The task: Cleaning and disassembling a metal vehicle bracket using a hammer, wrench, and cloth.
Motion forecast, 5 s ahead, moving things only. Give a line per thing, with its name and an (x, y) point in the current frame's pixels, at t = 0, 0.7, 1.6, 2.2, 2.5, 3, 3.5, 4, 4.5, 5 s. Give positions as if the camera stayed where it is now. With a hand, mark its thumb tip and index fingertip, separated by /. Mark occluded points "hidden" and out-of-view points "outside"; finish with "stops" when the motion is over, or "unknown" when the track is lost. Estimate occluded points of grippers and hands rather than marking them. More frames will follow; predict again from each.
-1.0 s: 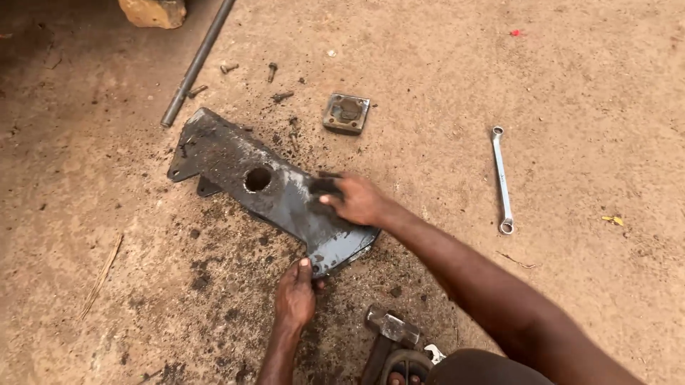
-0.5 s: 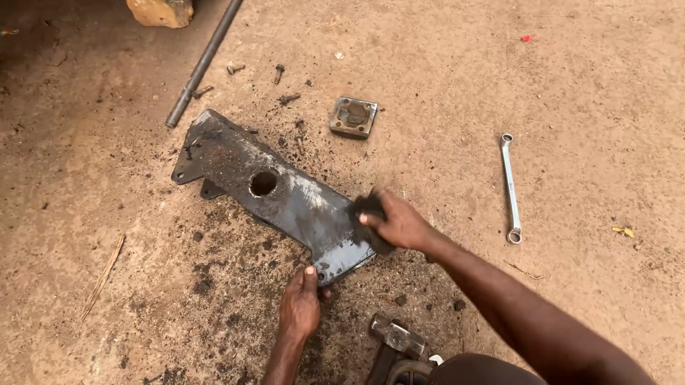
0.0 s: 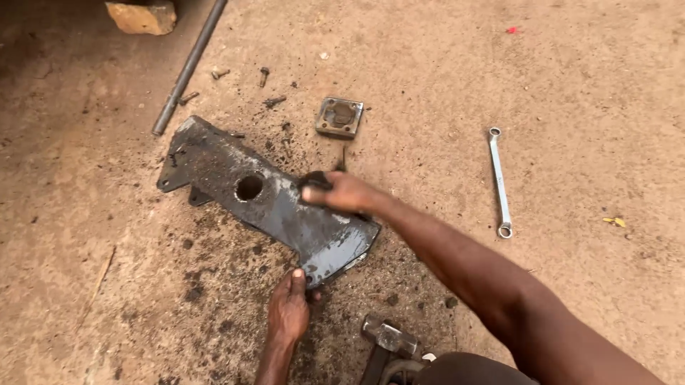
grey metal vehicle bracket: (267, 200) (268, 196) (271, 193) (265, 198) (265, 198) (265, 198) (265, 198) (276, 189) (272, 198) (267, 208)
dirty black cloth: (317, 186) (362, 201) (361, 206) (309, 151) (363, 215) (329, 241) (405, 229) (375, 208) (371, 196) (376, 151)
left hand: (297, 272)/(312, 274) (295, 271)/(308, 271) (303, 264)/(319, 271) (247, 287)/(289, 294) (236, 288)/(266, 291) (201, 172)/(192, 169) (300, 213)/(285, 186) (157, 163)/(171, 176) (150, 209)/(160, 211) (137, 248)/(126, 251)
right hand: (313, 184)/(317, 175) (359, 213)/(355, 206) (357, 237)/(334, 218) (314, 167)/(294, 157) (326, 217)/(311, 212) (318, 244)/(302, 231) (412, 217)/(424, 206) (363, 208)/(373, 199) (362, 194)/(369, 183) (374, 135)/(380, 127)

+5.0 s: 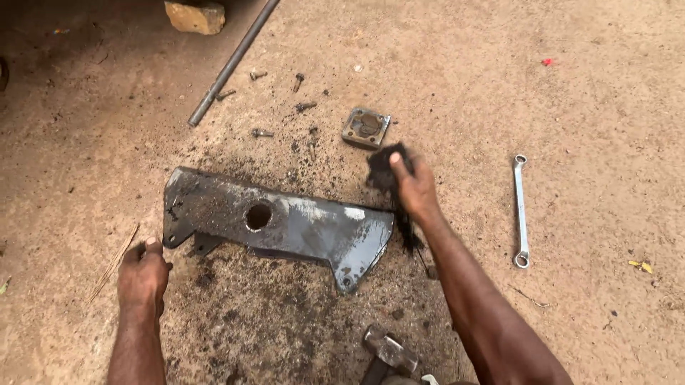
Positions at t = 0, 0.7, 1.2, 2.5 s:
dirty black cloth: (389, 174) (375, 206) (363, 303) (458, 288)
silver double ring wrench: (520, 211) (520, 211) (520, 211) (502, 191)
left hand: (156, 248)/(145, 250) (201, 214)/(194, 207) (294, 196)/(286, 185) (348, 209)/(337, 189)
right hand: (386, 161)/(394, 153) (350, 228)/(335, 212) (393, 310)/(374, 290) (514, 215)/(515, 215)

